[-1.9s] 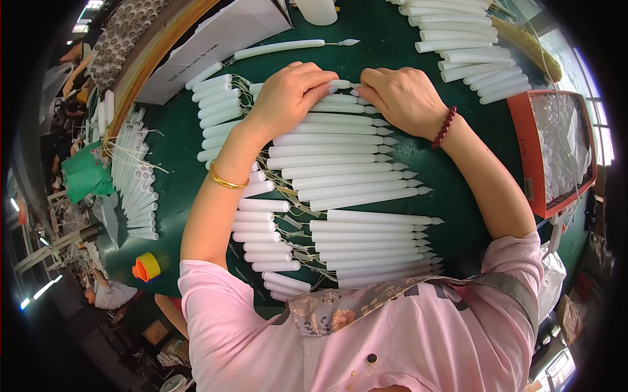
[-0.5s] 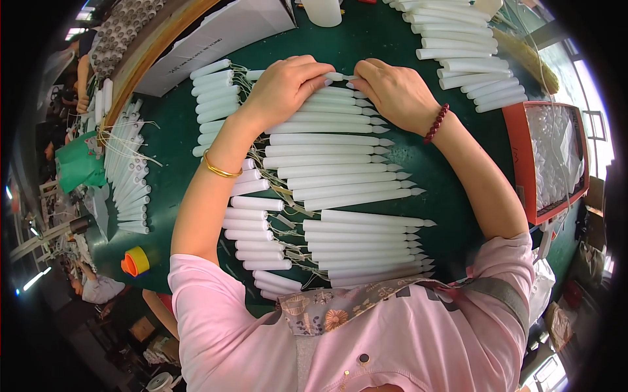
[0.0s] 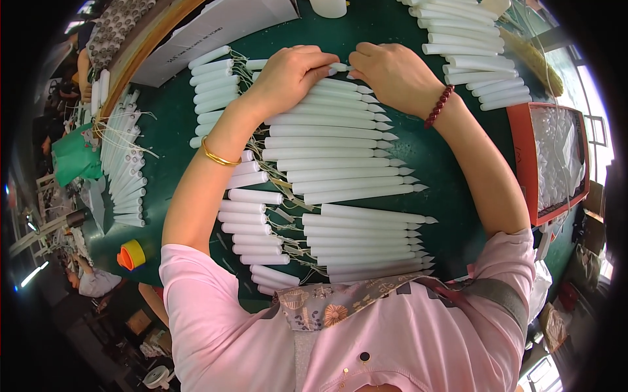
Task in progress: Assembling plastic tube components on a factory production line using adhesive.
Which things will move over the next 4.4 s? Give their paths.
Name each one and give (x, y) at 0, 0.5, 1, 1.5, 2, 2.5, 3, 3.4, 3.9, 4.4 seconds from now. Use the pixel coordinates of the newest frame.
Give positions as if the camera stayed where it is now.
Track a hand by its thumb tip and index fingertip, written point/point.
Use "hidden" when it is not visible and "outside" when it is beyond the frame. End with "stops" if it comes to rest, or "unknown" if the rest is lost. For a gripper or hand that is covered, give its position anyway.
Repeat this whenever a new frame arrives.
bunch of long white candle tubes: (369, 258) (369, 258) (374, 253) (381, 225) (386, 214) (383, 214) outside hidden (258, 264) (253, 271)
bunch of short white wired tubes: (261, 255) (261, 255) (274, 264) (274, 243) (265, 238) (265, 238) (306, 240) (345, 241) (397, 241) (362, 248)
left hand: (328, 69)/(334, 60) (289, 81)/(276, 26) (305, 295)/(286, 260) (322, 274)/(294, 233) (386, 233)/(400, 187) (387, 228)/(390, 211) outside unknown
right hand: (353, 72)/(363, 68) (368, 132)/(349, 79) (364, 289)/(336, 272) (376, 259)/(346, 230) (454, 203)/(444, 199) (467, 188)/(461, 180) (360, 300)/(366, 208) (478, 250)/(464, 163) (372, 255)/(347, 232) (347, 275)/(316, 243)

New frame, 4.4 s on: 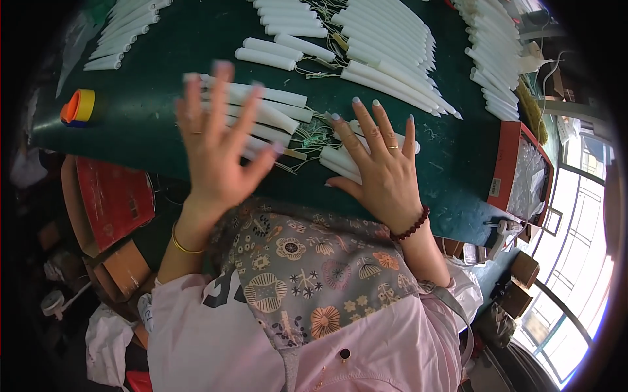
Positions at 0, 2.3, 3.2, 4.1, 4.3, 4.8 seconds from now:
white glue bottle with yellow label: hidden outside (439, 65) (467, 133) (464, 133) (489, 123)
left hand: (272, 148)/(251, 92) (350, 194)/(366, 183) (436, 91)/(456, 60) (333, 128)/(364, 77) (335, 133)/(363, 81) (367, 114)/(399, 101)
right hand: (333, 182)/(336, 118) outside (447, 93)/(421, 81) (480, 133)/(455, 125) (477, 133)/(451, 127) (513, 127)/(480, 97)

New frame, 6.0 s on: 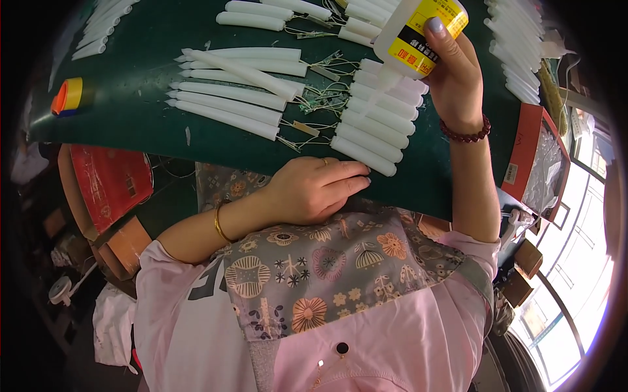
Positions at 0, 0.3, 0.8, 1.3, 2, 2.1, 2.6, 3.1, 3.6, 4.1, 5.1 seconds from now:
white glue bottle with yellow label: (420, 34) (419, 34) (414, 33) (414, 32) (424, 27) (425, 26) (434, 19) (440, 14) (445, 9) (455, 7) (497, 27)
right hand: (482, 57)/(441, 28) (441, 28)/(411, 21) (431, 29)/(408, 22) (430, 28)/(408, 22) (442, 22)/(416, 14) (441, 22)/(416, 14) (436, 16)/(416, 14) (445, 12)/(425, 10) (453, 7)/(435, 1) outside (517, 26)/(488, 7)

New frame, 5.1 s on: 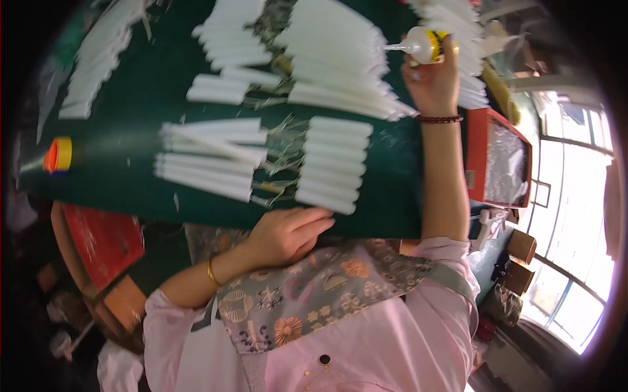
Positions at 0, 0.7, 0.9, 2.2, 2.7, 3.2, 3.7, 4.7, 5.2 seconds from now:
white glue bottle with yellow label: (428, 46) (424, 28) (420, 28) (420, 28) (420, 28) (420, 28) hidden hidden hidden
crumpled white tissue: (496, 42) (496, 42) (496, 42) (354, 121) (334, 121) (450, 123) (445, 134) stops
white candle tube with flame tip: (203, 185) (203, 185) (203, 185) (203, 185) (203, 185) (203, 185) (203, 185) (240, 205) (220, 196)
short white base tube: (325, 202) (325, 202) (325, 202) (325, 202) (325, 202) (325, 202) (317, 203) (323, 210) (327, 217)
left hand: (314, 232)/(330, 224) (306, 224)/(324, 216) (302, 224)/(318, 216) (310, 235)/(328, 227) (313, 237)/(329, 227) (296, 242)/(312, 233) (238, 183)/(242, 164) (265, 205)/(280, 181) (251, 209)/(267, 188)
right hand: (446, 39)/(417, 29) (423, 40)/(416, 21) (446, 49)/(432, 44) (351, 127)/(345, 111) (327, 121)/(323, 110) (452, 115)/(455, 101) (316, 213)/(308, 194) (290, 209)/(292, 191) (299, 228)/(307, 227)

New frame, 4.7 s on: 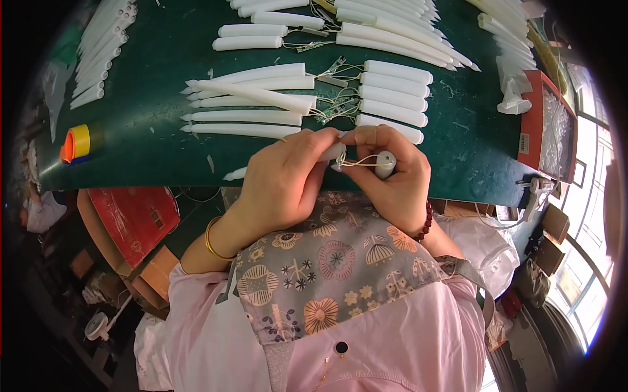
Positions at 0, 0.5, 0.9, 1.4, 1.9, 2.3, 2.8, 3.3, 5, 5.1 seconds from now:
white candle tube with flame tip: (285, 162) (261, 154) (259, 169) (263, 159) (258, 160) (257, 167) (272, 173) (272, 174) (256, 173) (256, 169)
short white base tube: (386, 165) (391, 173) (369, 182) (362, 182) (359, 188) (354, 184) (361, 177) (365, 185) (362, 180) (364, 177)
left hand: (316, 160)/(335, 131) (300, 165)/(321, 138) (319, 203)/(309, 170) (332, 203)/(308, 173) (325, 202)/(294, 179) (315, 180)/(296, 171) (317, 176)/(321, 147) (312, 189)/(322, 162) (309, 189)/(317, 158) (304, 184)/(312, 153)
right hand: (346, 164)/(350, 143) (359, 186)/(368, 184) (341, 200)/(350, 197) (330, 199)/(337, 195) (333, 213)/(329, 177) (354, 197)/(338, 157) (360, 189)/(339, 161) (361, 197)/(347, 169) (359, 195)/(357, 170) (365, 192)/(359, 165)

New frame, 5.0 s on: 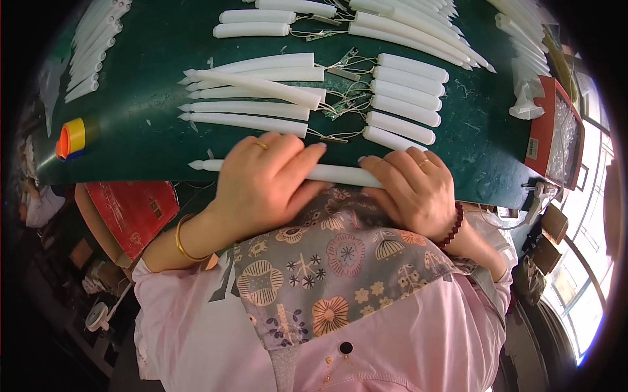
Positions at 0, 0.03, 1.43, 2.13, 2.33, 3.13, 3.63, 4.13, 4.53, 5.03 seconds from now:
white candle tube with flame tip: (260, 169) (260, 165) (285, 169) stops
short white base tube: (371, 178) (373, 175) (379, 188) (379, 188) (379, 188) (379, 188) (379, 188) (379, 188) hidden hidden
white candle tube with flame tip: (245, 122) (245, 122) (252, 121) (261, 127) (261, 135) (263, 144) (247, 142) (264, 147) (262, 144) (261, 156)
short white base tube: (395, 141) (395, 141) (393, 147) (391, 152) (390, 155) (367, 163) (361, 170) (368, 162) (372, 171) (370, 170)
left hand: (315, 185)/(324, 154) (310, 180)/(319, 149) (317, 140)/(329, 118) (326, 155)/(342, 124) (312, 157)/(328, 125) (321, 182)/(336, 148) (318, 166)/(287, 153) (303, 156)/(333, 117) (309, 166)/(335, 133) (312, 176)/(318, 149)
right hand: (367, 193)/(366, 167) (373, 190)/(368, 163) (374, 145)/(378, 131) (359, 153)/(365, 142) (358, 168)/(364, 161) (342, 183)/(348, 176) (350, 186)/(337, 135) (364, 172)/(351, 142) (361, 181)/(357, 155) (357, 181)/(355, 157)

